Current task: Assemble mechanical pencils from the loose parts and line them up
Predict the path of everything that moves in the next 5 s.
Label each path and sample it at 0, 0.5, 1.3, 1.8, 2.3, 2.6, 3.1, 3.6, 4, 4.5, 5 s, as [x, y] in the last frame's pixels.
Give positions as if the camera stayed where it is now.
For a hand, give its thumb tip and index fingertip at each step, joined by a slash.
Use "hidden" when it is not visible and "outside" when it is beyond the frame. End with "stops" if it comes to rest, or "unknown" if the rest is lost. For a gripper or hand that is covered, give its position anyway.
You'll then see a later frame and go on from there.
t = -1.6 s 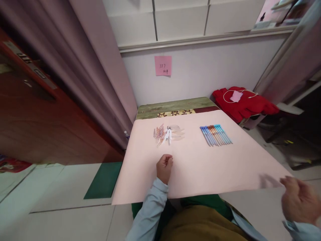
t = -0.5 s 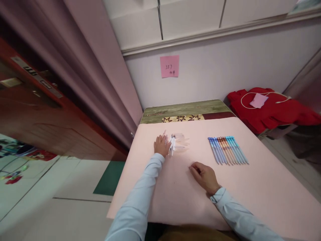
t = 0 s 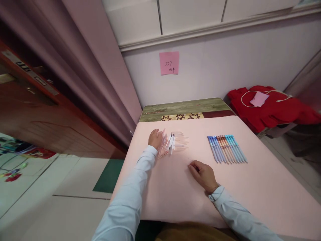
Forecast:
left hand: [161, 133]/[160, 129] [166, 140]/[164, 132] [168, 137]/[166, 132] [165, 130]/[161, 132] [163, 136]/[161, 139] [163, 140]/[161, 142] [158, 149]/[158, 144] [155, 160]/[156, 158] [153, 160]/[155, 157] [161, 151]/[161, 151] unknown
right hand: [190, 166]/[192, 170] [190, 166]/[192, 170] [190, 166]/[191, 170] [190, 165]/[190, 168] [190, 164]/[191, 168] [190, 165]/[191, 169] [191, 166]/[192, 169] [191, 167]/[192, 170] [203, 143]/[201, 144] [194, 137]/[192, 141] [190, 136]/[190, 145]

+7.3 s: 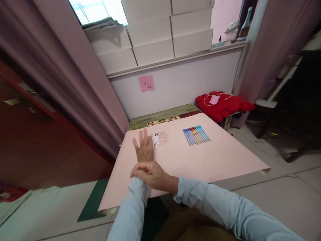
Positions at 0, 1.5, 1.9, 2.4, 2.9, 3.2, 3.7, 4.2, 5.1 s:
left hand: [151, 142]/[151, 137] [148, 135]/[142, 128] [151, 138]/[145, 130] [214, 175]/[218, 161] [205, 185]/[209, 174] [139, 137]/[140, 135] [145, 142]/[145, 142] [147, 146]/[147, 146] [149, 149]/[149, 149]
right hand: [131, 178]/[132, 183] [130, 194]/[128, 197] [135, 202]/[135, 188] [153, 151]/[154, 150] [170, 132]/[170, 134] [169, 135]/[169, 136] [168, 136]/[167, 136] [158, 147]/[156, 143] [163, 143]/[162, 141]

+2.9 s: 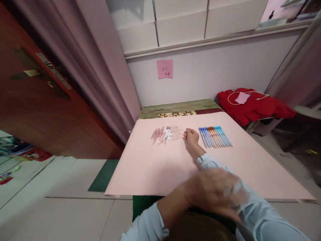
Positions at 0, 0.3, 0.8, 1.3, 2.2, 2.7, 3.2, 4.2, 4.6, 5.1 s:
left hand: [231, 205]/[236, 192] [151, 127]/[152, 126] [156, 133]/[156, 134] [159, 139]/[158, 139] [159, 142]/[160, 142] [160, 137]/[160, 138] [163, 133]/[163, 136] [163, 130]/[160, 133] [160, 130]/[161, 131] [160, 131]/[161, 131]
right hand: [186, 128]/[185, 130] [184, 131]/[183, 132] [182, 131]/[181, 132] [169, 142]/[168, 137] [176, 138]/[175, 136] [170, 142]/[168, 135] [173, 138]/[174, 137] [174, 135]/[174, 138] [179, 130]/[179, 132] [176, 135]/[177, 138]

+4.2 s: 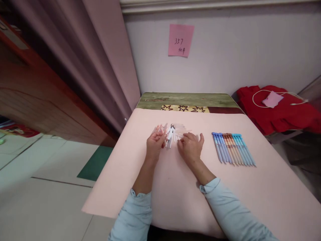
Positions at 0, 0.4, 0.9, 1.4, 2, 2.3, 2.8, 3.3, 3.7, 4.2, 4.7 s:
thin white pencil refill: [176, 136] [176, 136] [176, 136] [176, 136] [176, 136] [176, 136] [182, 135] [187, 135] [191, 130] [196, 133] [180, 142]
left hand: [168, 134]/[164, 136] [164, 133]/[164, 133] [164, 134]/[165, 134] [164, 134]/[164, 134] [163, 133]/[163, 133] [164, 134]/[164, 133] [170, 137]/[169, 135] [172, 138]/[171, 133] [172, 139]/[171, 138] [166, 133]/[166, 135] [185, 147]/[179, 149]
right hand: [180, 140]/[180, 143] [189, 134]/[188, 135] [184, 140]/[184, 143] [182, 144]/[184, 141] [187, 140]/[187, 138] [181, 141]/[182, 143] [190, 139]/[190, 139] [198, 132]/[197, 134] [203, 129]/[202, 131] [202, 126]/[204, 126] [180, 136]/[181, 136]

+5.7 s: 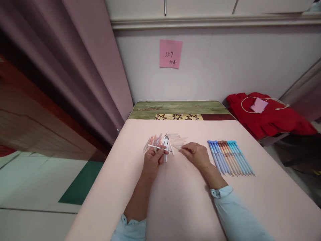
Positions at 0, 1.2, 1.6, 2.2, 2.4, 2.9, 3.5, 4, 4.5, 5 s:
thin white pencil refill: [159, 149] [152, 139] [155, 139] [164, 143] [169, 145] [161, 143] stops
translucent pink lower pencil barrel: [182, 149] [180, 143] [179, 145] [188, 142] [187, 143] [183, 147] [181, 146] [179, 148] stops
left hand: [164, 148]/[165, 148] [157, 138]/[153, 144] [160, 139]/[159, 139] [168, 144]/[168, 147] [173, 146]/[172, 148] [165, 142]/[165, 143] [164, 142]/[164, 144] [162, 141]/[162, 145] stops
right hand: [181, 150]/[182, 150] [182, 144]/[181, 142] [181, 146]/[180, 145] [192, 140]/[192, 138] [191, 142]/[190, 141] [188, 148]/[188, 148] [182, 148]/[183, 145] [180, 149]/[180, 150] [179, 150]/[179, 150] [178, 151]/[179, 152]

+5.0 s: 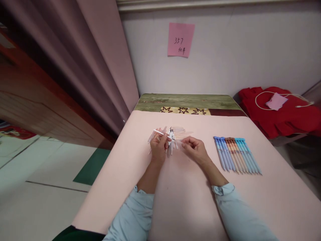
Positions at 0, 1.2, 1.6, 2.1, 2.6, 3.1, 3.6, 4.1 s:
pink upper pencil barrel: hidden hidden [160, 136] [157, 134] [165, 134] stops
thin white pencil refill: [164, 135] [176, 137] [176, 140] [174, 141] [176, 139] hidden hidden hidden
left hand: [168, 134]/[167, 139] [174, 137]/[174, 136] [160, 132]/[161, 130] [158, 131]/[161, 127] [170, 134]/[169, 133] [174, 136]/[172, 135] stops
right hand: [182, 144]/[182, 145] [182, 143]/[183, 142] [183, 145]/[182, 145] [181, 147]/[181, 147] [184, 143]/[183, 143] [187, 139]/[186, 146] [186, 140]/[184, 146] [182, 142]/[184, 142]

